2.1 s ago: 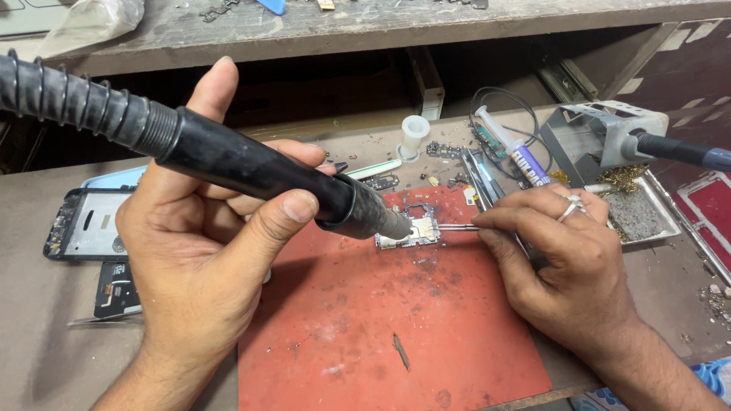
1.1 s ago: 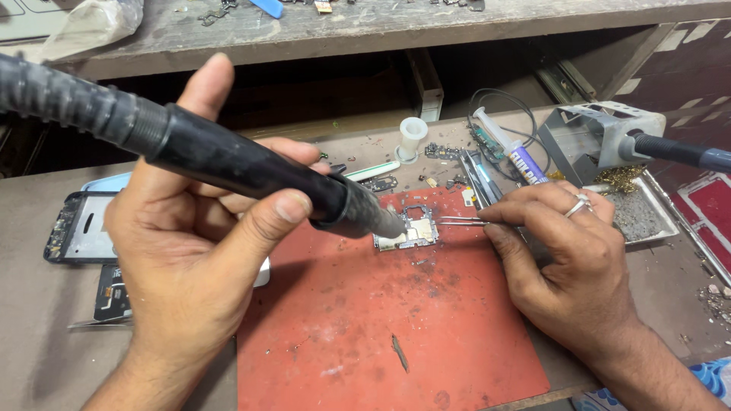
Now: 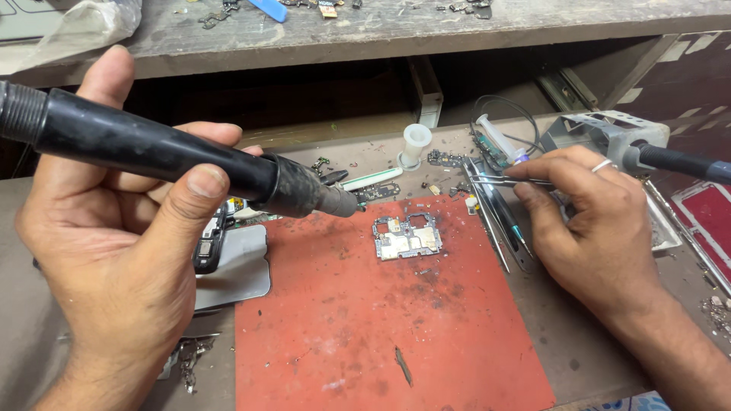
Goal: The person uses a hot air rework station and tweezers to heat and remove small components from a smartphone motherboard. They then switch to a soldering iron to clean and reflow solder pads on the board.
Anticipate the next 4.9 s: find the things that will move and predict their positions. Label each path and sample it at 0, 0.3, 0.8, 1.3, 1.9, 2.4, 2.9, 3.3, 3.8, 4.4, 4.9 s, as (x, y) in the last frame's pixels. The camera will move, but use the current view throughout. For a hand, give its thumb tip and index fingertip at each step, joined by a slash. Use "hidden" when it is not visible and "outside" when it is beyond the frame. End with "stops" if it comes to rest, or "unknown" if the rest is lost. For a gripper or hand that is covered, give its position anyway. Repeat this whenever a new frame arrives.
black hot air gun handpiece: (162, 152) (166, 160) (162, 163) (168, 165) (169, 166) (173, 170) (176, 169) (181, 171) (179, 171) (188, 170) (190, 172)
curved silver tweezers: (511, 180) (504, 187) (471, 188) (468, 191) (467, 195) (465, 196) (463, 198) (488, 202) (508, 241) (515, 222) (515, 224)
left hand: (213, 169)/(119, 68) (217, 175)/(126, 73) (215, 177)/(119, 74) (221, 179)/(124, 75) (226, 180)/(126, 71) (228, 184)/(132, 78) (234, 183)/(133, 73) (238, 186)/(141, 78) (237, 185)/(139, 73) (242, 186)/(148, 79) (245, 188)/(149, 77)
right hand: (528, 187)/(520, 173) (519, 193)/(513, 182) (484, 191)/(481, 183) (482, 193)/(474, 188) (479, 196)/(471, 191) (479, 199)/(471, 194) (478, 202)/(471, 196) (504, 205)/(500, 198) (552, 264)/(527, 240) (536, 222)/(528, 212) (534, 226)/(528, 218)

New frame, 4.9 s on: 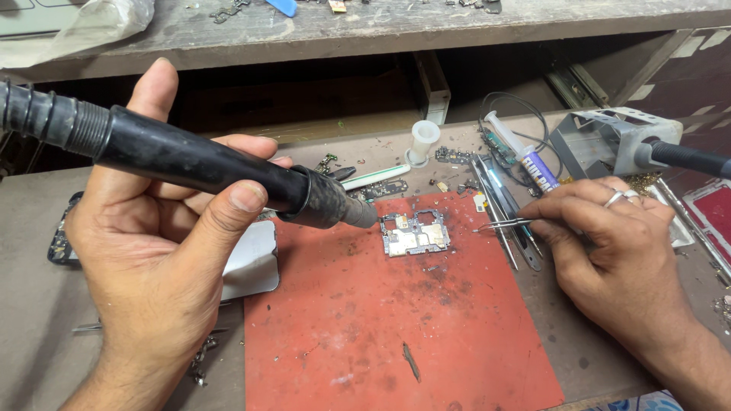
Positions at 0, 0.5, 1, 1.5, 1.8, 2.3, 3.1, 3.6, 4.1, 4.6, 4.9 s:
curved silver tweezers: (522, 223) (525, 238) (525, 243) (526, 247) (526, 250) (525, 257) (519, 234) (502, 252) hidden hidden hidden
right hand: (541, 225)/(535, 216) (547, 243)/(538, 231) (543, 254)/(536, 236) (547, 263)/(536, 237) (549, 264)/(538, 237) (543, 273)/(529, 248) (538, 252)/(523, 231) (541, 277)/(505, 251) (543, 274)/(469, 247) (534, 285)/(469, 247) (534, 287)/(467, 247)

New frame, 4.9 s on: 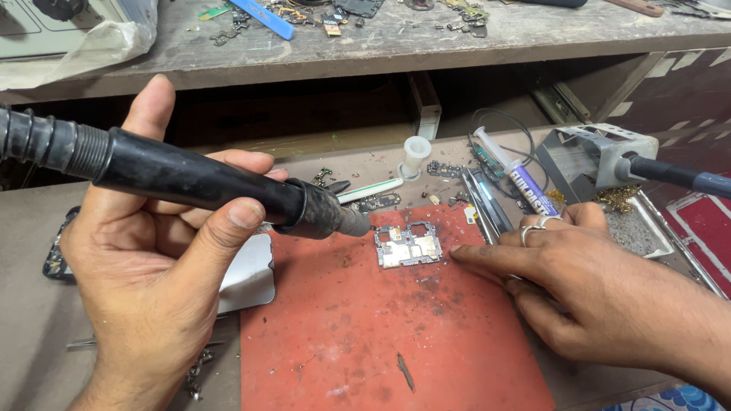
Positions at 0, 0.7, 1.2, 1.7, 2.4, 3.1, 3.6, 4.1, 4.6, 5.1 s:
black hot air gun handpiece: (199, 179) (207, 181) (204, 174) (208, 181) (208, 181) (217, 178) (253, 177) (259, 170) (250, 176) (236, 181)
curved silver tweezers: hidden (514, 242) (497, 232) (498, 237) (526, 255) stops
blue-handled soldering iron: (684, 177) (684, 177) (684, 177) (684, 177) (684, 177) (711, 180) outside (712, 220) (717, 226) (699, 216)
left hand: (255, 200)/(161, 87) (259, 202)/(169, 91) (261, 196)/(174, 87) (259, 200)/(174, 92) (262, 201)/(176, 91) (264, 196)/(184, 89) (274, 191)/(210, 106) (265, 177)/(259, 147) (255, 186)/(249, 157) (263, 192)/(181, 99)
right hand: (529, 295)/(464, 256) (519, 260)/(507, 236) (509, 248)/(503, 223) (520, 242)/(524, 210) (669, 213)/(690, 229) (707, 179)/(716, 164) outside (662, 208)/(669, 190) (675, 201)/(681, 189) (663, 204)/(673, 192)

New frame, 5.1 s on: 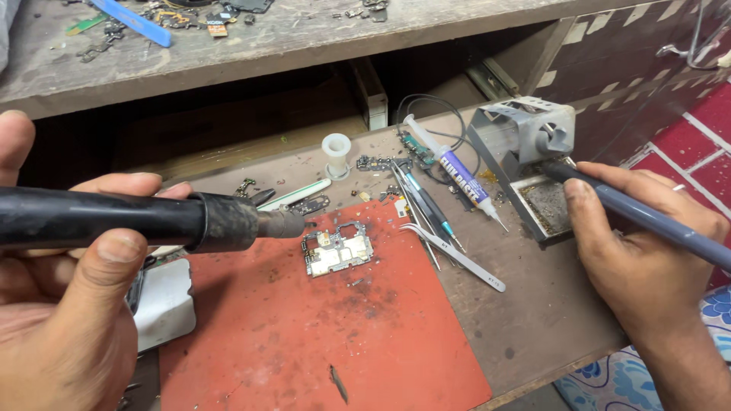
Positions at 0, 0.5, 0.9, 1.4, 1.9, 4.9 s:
black hot air gun handpiece: (103, 219) (95, 220) (88, 218) outside outside hidden
blue-handled soldering iron: (603, 193) (601, 201) (609, 209) (628, 203) hidden (522, 157)
left hand: (130, 230)/(20, 134) (137, 228)/(18, 136) (150, 227)/(49, 133) (71, 213)/outside unknown
right hand: (578, 181)/(587, 167) (576, 184)/(584, 176) (586, 188)/(590, 183) (613, 198)/(610, 198) (552, 187)/(547, 182) (539, 190)/(525, 175)

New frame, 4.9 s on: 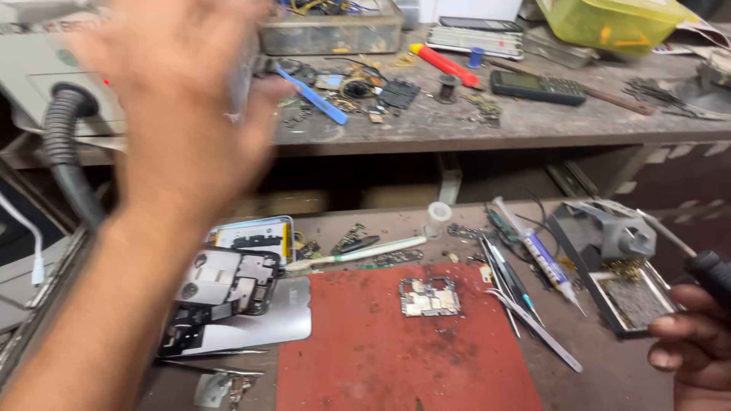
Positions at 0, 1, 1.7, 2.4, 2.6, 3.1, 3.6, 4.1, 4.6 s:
curved silver tweezers: (537, 326) (454, 220) (443, 250) (452, 254) (453, 252) (456, 265) (469, 268) (463, 263) (439, 251)
blue-handled soldering iron: (717, 276) hidden (638, 341) (616, 347) (609, 363) (628, 390) (617, 376) (595, 380) (640, 373)
left hand: (274, 115)/(268, 52) (454, 232)/(453, 218) (458, 276)/(453, 268) (464, 278)/(455, 271) (464, 278)/(455, 270) (469, 290)/(458, 281) (478, 296)/(468, 287) (470, 288)/(455, 274) (438, 261)/(439, 264)

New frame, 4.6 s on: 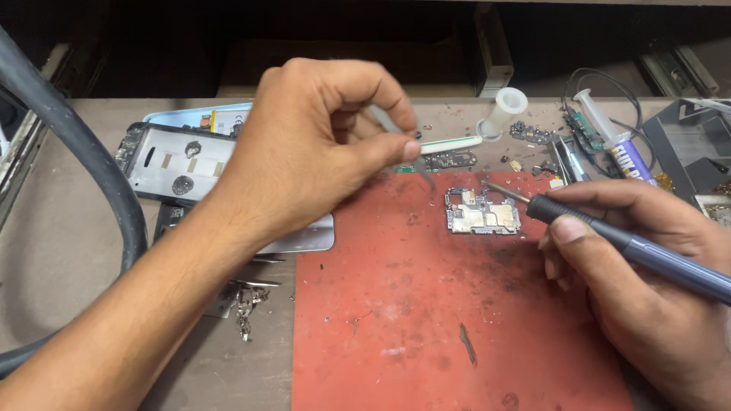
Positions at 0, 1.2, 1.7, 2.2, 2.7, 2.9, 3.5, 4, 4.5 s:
curved silver tweezers: (402, 143) (498, 179) (459, 150) (463, 137) (492, 122) (492, 142) (476, 153) (473, 155) (469, 155)
blue-handled soldering iron: (628, 244) outside outside outside (685, 247) (670, 245) (652, 246) stops
smartphone motherboard: (482, 213) (495, 216) (492, 195) (495, 208) (490, 212) stops
left hand: (403, 132)/(404, 136) (461, 227)/(477, 214) (489, 232)/(447, 198) (477, 219)/(469, 166) (503, 133)/(520, 121) (501, 152)/(507, 145) (485, 165)/(485, 158) (483, 165)/(481, 158) (478, 165)/(479, 158)
right hand: (565, 226)/(555, 201) outside outside/(725, 160) outside/(705, 149) (612, 221)/(591, 196) (595, 231)/(588, 205) (581, 240)/(574, 215) stops

